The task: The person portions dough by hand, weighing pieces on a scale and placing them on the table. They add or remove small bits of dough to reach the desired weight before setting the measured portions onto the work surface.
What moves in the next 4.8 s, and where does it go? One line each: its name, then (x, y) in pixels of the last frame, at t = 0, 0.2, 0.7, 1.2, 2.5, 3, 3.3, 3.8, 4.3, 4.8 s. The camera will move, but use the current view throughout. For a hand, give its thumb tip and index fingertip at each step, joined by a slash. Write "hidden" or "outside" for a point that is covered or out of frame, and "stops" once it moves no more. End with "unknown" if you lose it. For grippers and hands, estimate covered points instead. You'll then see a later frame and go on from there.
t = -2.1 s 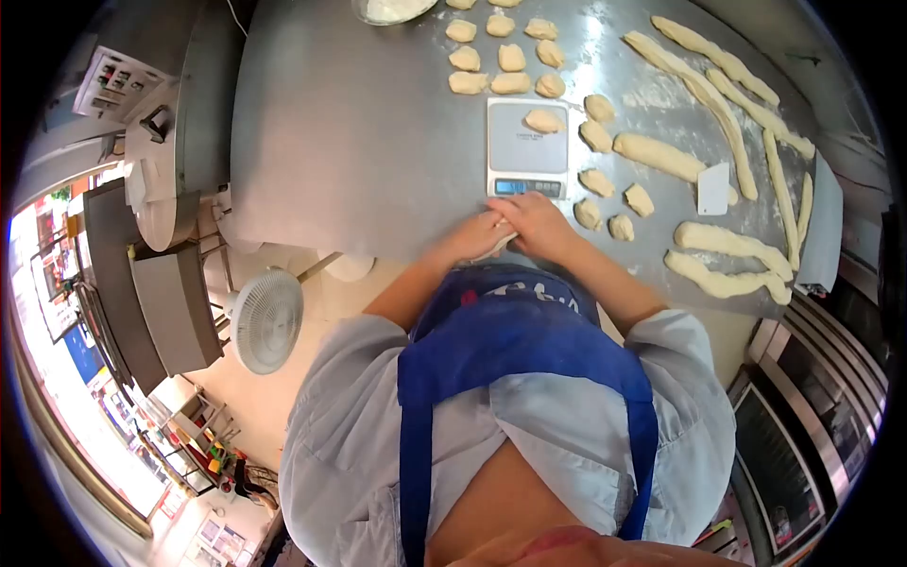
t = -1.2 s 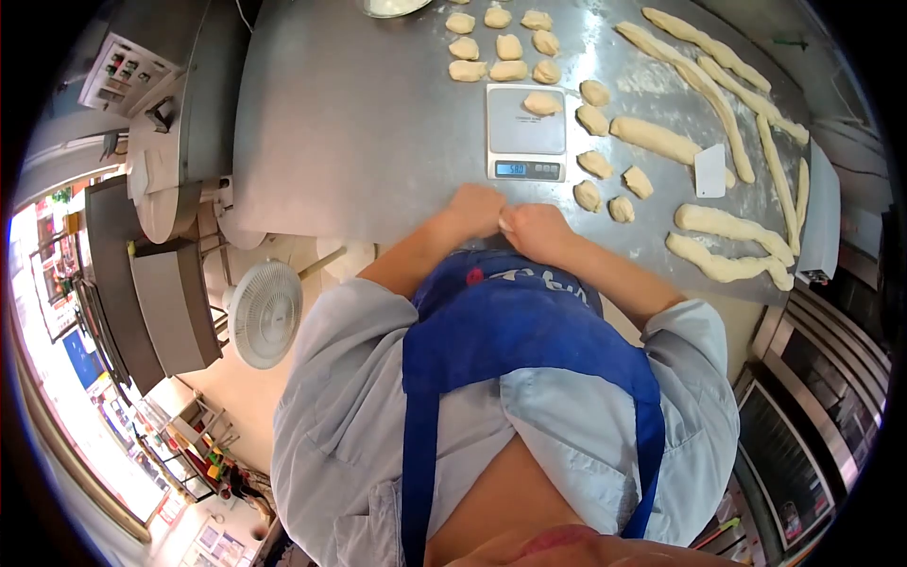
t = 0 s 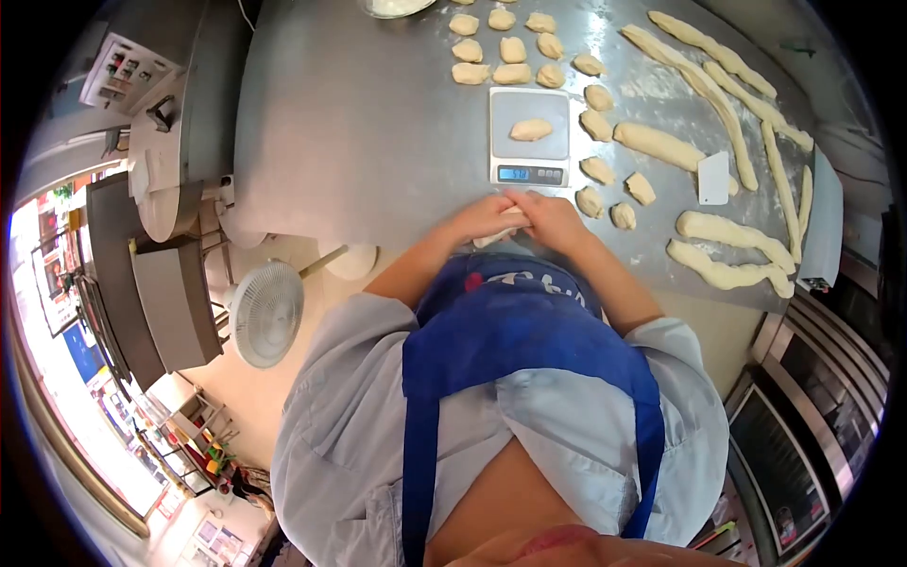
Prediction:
short length of dough: (499, 230) (514, 217) (504, 226) (516, 208) (488, 242) (503, 217) (494, 212) (498, 205) (515, 215) hidden
small dough piece: (531, 130) (531, 130) (531, 130) (531, 130) (531, 130) (531, 130) (522, 132) (572, 40) (581, 38) (581, 38)
left hand: (527, 219)/(527, 216) (525, 230)/(524, 225) (503, 244)/(508, 236) (537, 236)/(528, 210) (521, 251)/(516, 237) (509, 238)/(502, 205) (492, 225)/(486, 201) (498, 218)/(492, 196) (530, 236)/(526, 223) (508, 228)/(499, 223)
right hand: (524, 228)/(506, 197) (531, 229)/(521, 204) (535, 223)/(532, 219) (520, 208)/(517, 208) (525, 233)/(523, 224) (504, 154)/(514, 111) (524, 145)/(526, 123) (571, 38)/(569, 25) (520, 228)/(511, 196) (523, 229)/(526, 224)

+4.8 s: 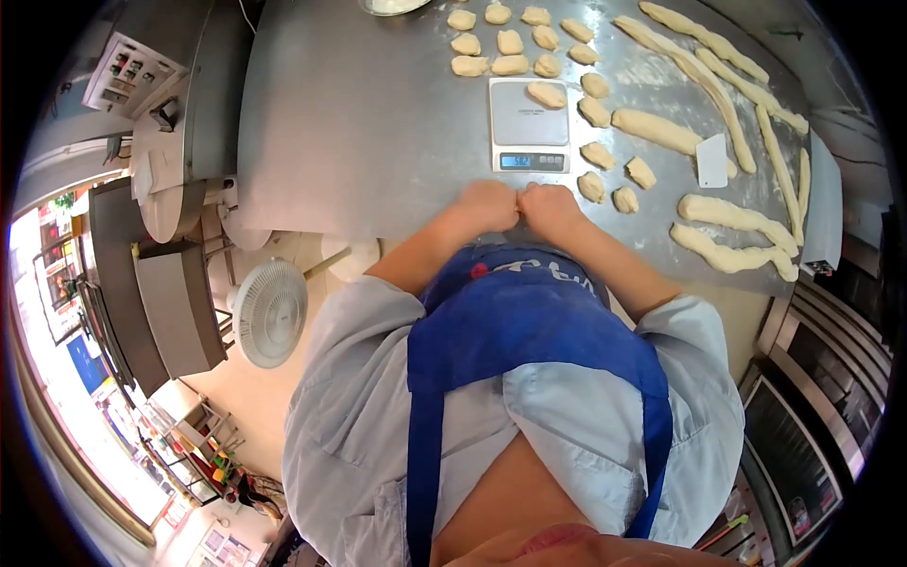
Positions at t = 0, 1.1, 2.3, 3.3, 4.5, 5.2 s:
short length of dough: hidden (509, 203) hidden (521, 113) stops
small dough piece: (547, 95) outside outside stops
small dough piece: hidden (524, 111) (524, 111) outside outside outside
white plastic dough scraper: (711, 162) (711, 162) (711, 162) (711, 162) (709, 158) (755, 137)
left hand: (512, 214)/(503, 211) (520, 210)/(510, 197) (522, 223)/(515, 209) (517, 131)/(502, 98) (605, 230)/(618, 206) (630, 222)/(625, 206)
right hand: (527, 214)/(530, 209) outside (521, 224)/(522, 219) outside (708, 157)/(714, 135) (700, 158)/(708, 142)

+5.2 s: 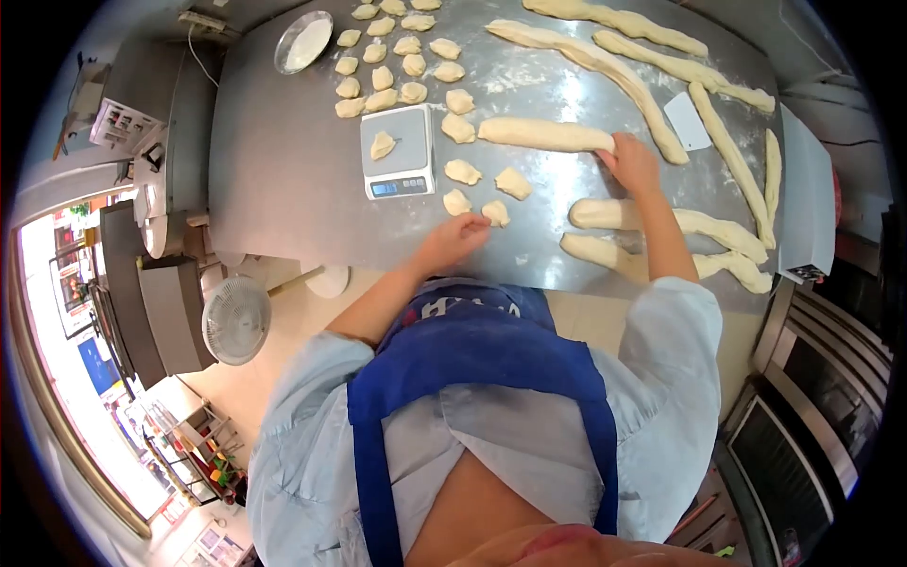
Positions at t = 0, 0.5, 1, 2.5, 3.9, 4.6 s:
thick dough log: (548, 135) (528, 192) (418, 206) (354, 249) (352, 246) (363, 245)
left hand: (485, 237)/(485, 220) (502, 117)/(518, 129) (338, 165)/(342, 176) (383, 248)/(386, 230) (370, 243)/(373, 224) (387, 245)/(392, 221)
right hand: (597, 155)/(612, 136) (551, 242)/(560, 222) (524, 254)/(529, 243) (395, 233)/(396, 224) (391, 229)/(392, 220) (396, 159)/(402, 150)

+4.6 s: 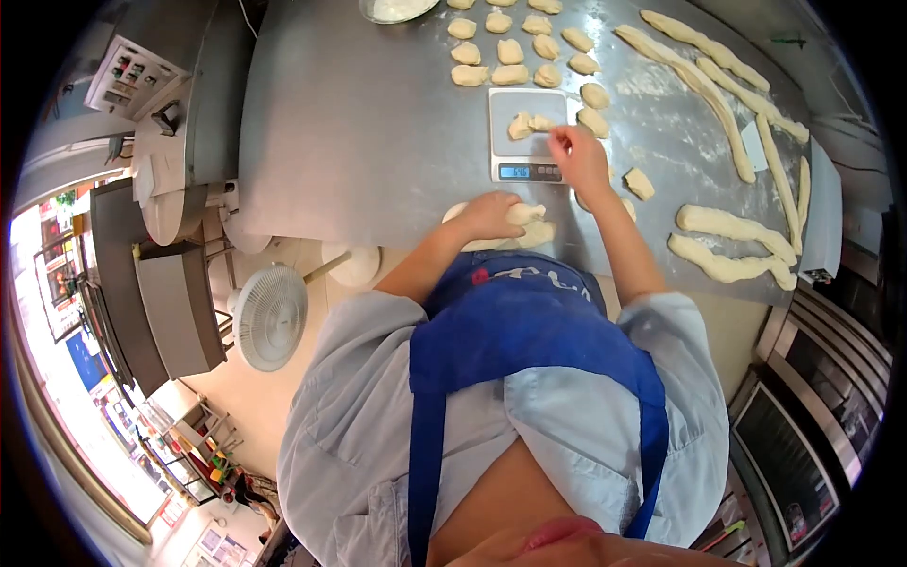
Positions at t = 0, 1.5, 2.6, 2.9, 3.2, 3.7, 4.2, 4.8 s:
short length of dough: (519, 126) (519, 126) (523, 135) (521, 161) (500, 176) (574, 184) (634, 150) (630, 141)
thick dough log: (493, 232) (504, 228) stops
small dough scrap: (541, 123) (541, 123) (559, 122) (543, 155) hidden hidden hidden hidden
left hand: (519, 234)/(518, 208) (524, 219)/(518, 198) (524, 145)/(516, 127) (520, 172)/(524, 149) (507, 173)/(525, 165) (538, 154)/(583, 174) (509, 207)/(508, 196) (508, 226)/(503, 195)
right hand: (550, 143)/(553, 135) (544, 194)/(535, 206) (563, 127)/(576, 109) (544, 158)/(546, 142) (513, 192)/(514, 170) (574, 197)/(583, 173) (633, 164)/(636, 144) (636, 142)/(637, 135)

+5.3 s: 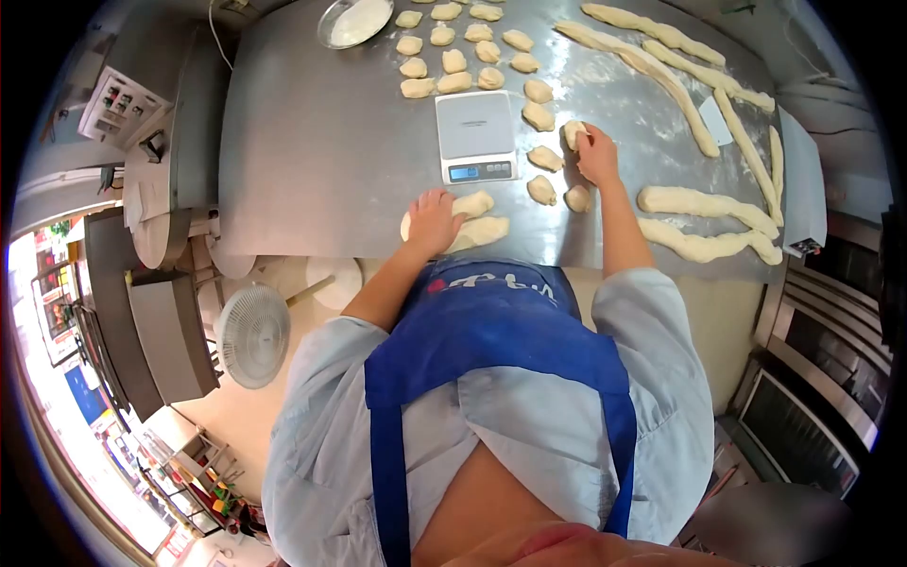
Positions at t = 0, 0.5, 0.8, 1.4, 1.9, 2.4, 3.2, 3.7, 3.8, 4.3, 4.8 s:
small dough piece: hidden hidden hidden hidden hidden hidden (457, 222) (476, 133) (488, 124) (576, 102) (576, 102)
left hand: (462, 214)/(453, 193) (485, 224)/(485, 212) (477, 211)/(477, 211) (465, 218)/(460, 214) (445, 213)/(436, 193) (468, 228)/(459, 223) (467, 214)/(458, 207) (449, 217)/(438, 195) (446, 220)/(437, 196) (473, 202)/(471, 204) (461, 225)/(461, 213)
right hand: (576, 134)/(576, 129) (478, 221)/(471, 193) (484, 210)/(483, 194) (485, 222)/(489, 218) (453, 167)/(445, 154) (486, 220)/(485, 209) (456, 229)/(455, 215) (482, 143)/(478, 128) (494, 134)/(496, 123) (494, 193)/(480, 168) (502, 216)/(505, 207)

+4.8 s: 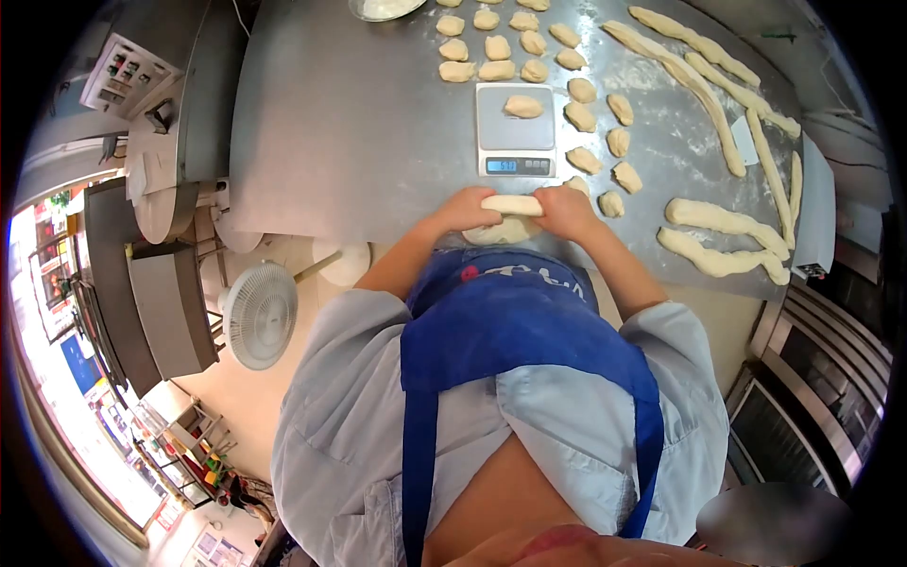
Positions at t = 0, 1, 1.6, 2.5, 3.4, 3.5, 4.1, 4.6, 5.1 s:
small dough piece: (523, 106) (523, 106) (523, 106) (524, 105) (521, 107) (521, 107) (529, 70) (603, 69) (608, 75)
left hand: (494, 220)/(493, 206) (538, 221)/(531, 204) (525, 206)/(507, 185) (523, 213)/(509, 197) (519, 213)/(511, 198) (524, 216)/(516, 202) (507, 215)/(505, 188) (504, 206)/(491, 190) (518, 214)/(518, 189)
right hand: (537, 214)/(540, 206) (537, 212)/(538, 204) (533, 136)/(530, 129) (549, 102)/(547, 92) (516, 194)/(515, 197) (510, 167)/(504, 174) (502, 102)/(515, 79) (608, 76)/(618, 61) (524, 204)/(520, 186)

